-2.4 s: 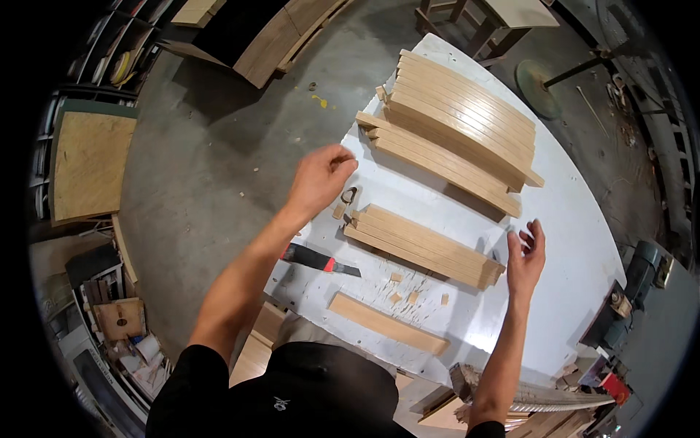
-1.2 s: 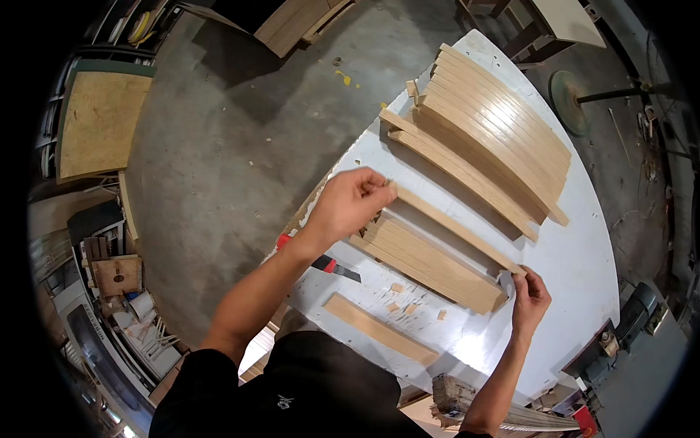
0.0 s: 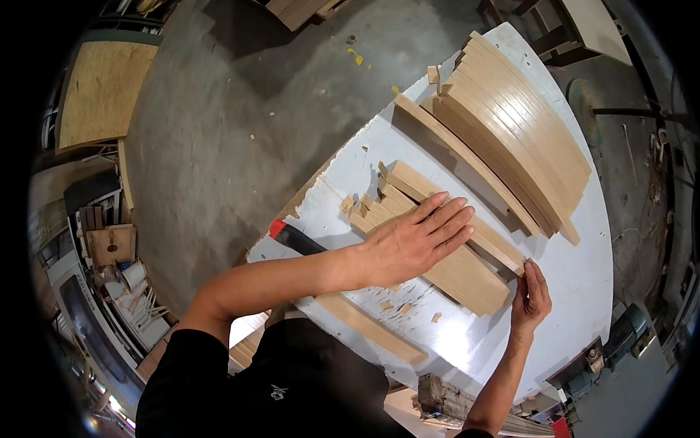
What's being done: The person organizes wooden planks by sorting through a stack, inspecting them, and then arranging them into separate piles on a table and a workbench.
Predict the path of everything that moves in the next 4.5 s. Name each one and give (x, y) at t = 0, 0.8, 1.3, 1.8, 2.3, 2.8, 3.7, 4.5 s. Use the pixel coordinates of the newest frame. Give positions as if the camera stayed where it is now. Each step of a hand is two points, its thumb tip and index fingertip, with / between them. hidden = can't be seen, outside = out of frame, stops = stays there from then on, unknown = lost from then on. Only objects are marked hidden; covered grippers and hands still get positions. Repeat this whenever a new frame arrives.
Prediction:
narrow wooden plank: (472, 160) (472, 160) (463, 155) (456, 164) (461, 180) (437, 263) (387, 297) (462, 227)
left hand: (434, 255)/(466, 226) (435, 256)/(469, 229) (423, 252)/(461, 223) (428, 248)/(463, 225) (407, 200)/(392, 131) (317, 150)/(355, 134) (270, 217)/(303, 207) (457, 214)/(455, 209)
right hand: (523, 278)/(528, 263) (522, 282)/(526, 266) (518, 226)/(522, 206) (510, 233)/(514, 220) (514, 257)/(521, 246) (527, 332)/(544, 314) (435, 391)/(456, 388) (557, 276)/(581, 267)

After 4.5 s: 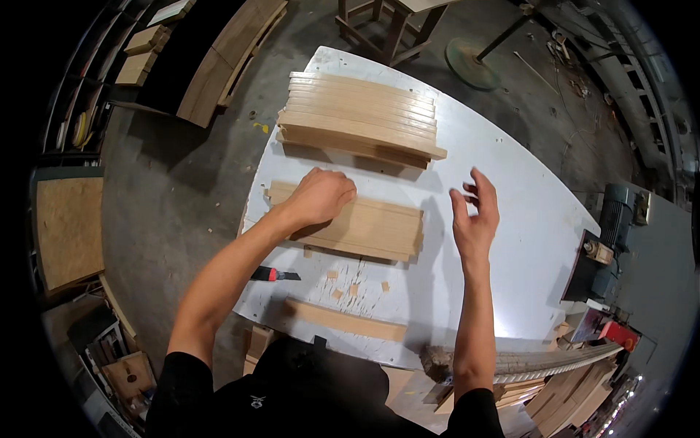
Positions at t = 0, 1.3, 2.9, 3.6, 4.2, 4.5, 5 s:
narrow wooden plank: (363, 135) (364, 180) (342, 187) hidden hidden hidden hidden
wide bundle of wooden planks: (348, 226) (348, 226) (338, 217) (339, 217) (254, 218) (128, 213) (99, 134)
left hand: (348, 197)/(347, 195) (283, 184)/(276, 154) (266, 191)/(268, 165) (329, 249)/(363, 196) (256, 244)/(277, 197) (142, 243)/(130, 194) (105, 156)/(102, 117)
right hand: (457, 192)/(473, 171) (469, 218)/(471, 205) (434, 226)/(430, 198) (435, 226)/(439, 206) unknown

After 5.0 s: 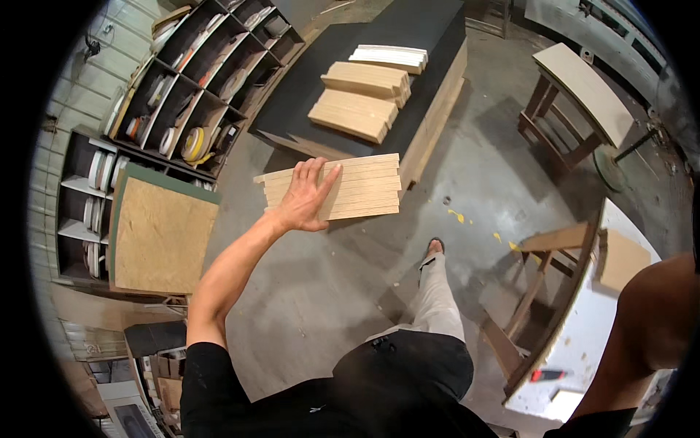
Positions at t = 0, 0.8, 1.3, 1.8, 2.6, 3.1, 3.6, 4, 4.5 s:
wide bundle of wooden planks: (332, 189) (352, 106) (347, 100) (340, 103) (357, 90) stops
left hand: (326, 221)/(339, 166) (337, 134)/(365, 100) (339, 134)/(365, 102) (347, 128)/(365, 107) (421, 188)/(444, 165) (568, 289)/(579, 232) (606, 265)/(584, 226) (605, 272)/(590, 227) (586, 300)/(605, 271)

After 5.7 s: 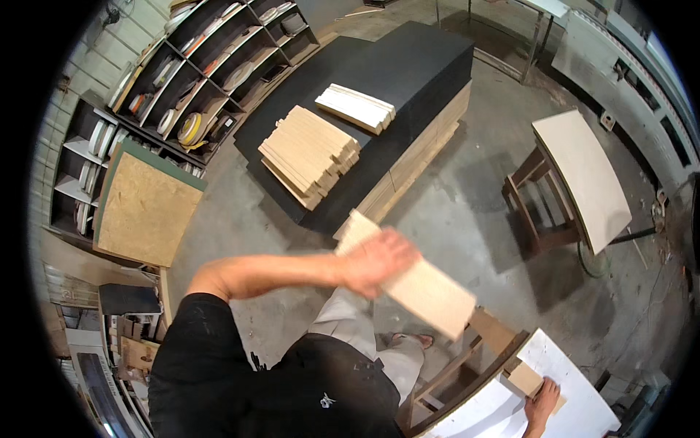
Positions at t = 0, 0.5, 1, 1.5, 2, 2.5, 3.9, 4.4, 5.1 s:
bundle of wooden planks: (410, 276) (340, 93) (291, 138) (294, 133) (280, 136) (272, 141) (307, 119) (343, 114) (342, 122)
slim bundle of wooden planks: (533, 384) (493, 330) (407, 154) (403, 164) (368, 127) (373, 136) (383, 83) stops
left hand: (377, 287)/(415, 252) (316, 109)/(335, 77) (278, 157)/(289, 124) (281, 152)/(302, 121) (262, 161)/(286, 133) (255, 170)/(273, 137) (290, 143)/(311, 112) (321, 128)/(351, 108) (343, 133)/(348, 122)
right hand: (529, 399)/(546, 379) (473, 366)/(501, 355) (419, 199)/(439, 179) (411, 204)/(432, 185) (374, 151)/(386, 134) (377, 154)/(383, 133) (375, 120)/(379, 122) (394, 131)/(393, 140) (391, 136)/(394, 146)

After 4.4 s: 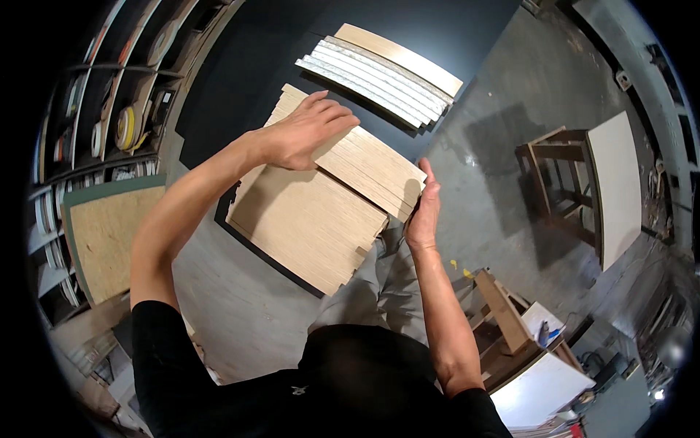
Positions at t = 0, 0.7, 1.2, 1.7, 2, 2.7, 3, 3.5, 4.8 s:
slim bundle of wooden planks: (401, 56) (401, 56) (401, 56) (401, 56) (401, 56) (401, 56) (401, 56) (401, 56) (380, 55)
left hand: (310, 160)/(355, 119) (352, 173)/(348, 129) (354, 155)/(344, 120) (277, 103)/(286, 110) (271, 97)/(286, 101) (250, 121)/(274, 132) (209, 155)/(243, 154) (232, 240)/(250, 230) (358, 98)/(387, 72)
right hand: (441, 179)/(424, 160) (434, 182)/(425, 169) (434, 183)/(421, 167) (427, 186)/(421, 167) (433, 201)/(425, 177) (402, 226)/(398, 202) (393, 241)/(388, 215) (390, 249)/(368, 233) (417, 91)/(426, 78)

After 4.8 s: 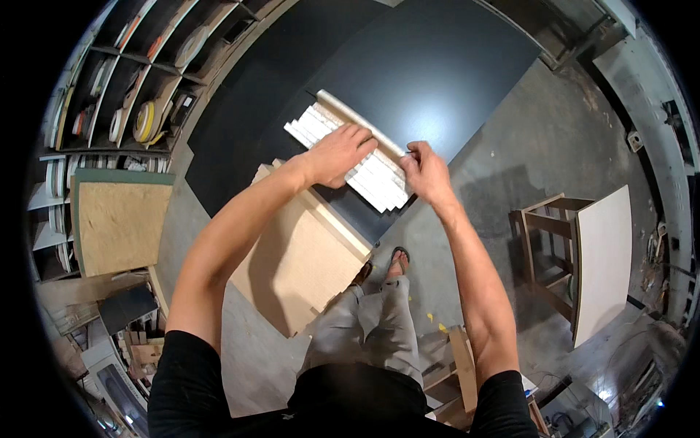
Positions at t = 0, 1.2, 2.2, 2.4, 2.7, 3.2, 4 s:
left hand: (343, 166)/(374, 142) (369, 106)/(413, 74) outside outside outside outside outside
right hand: (400, 166)/(413, 150) (421, 331)/(428, 326) (310, 404)/(307, 398) (293, 400)/(291, 395) (286, 410)/(287, 407) outside outside

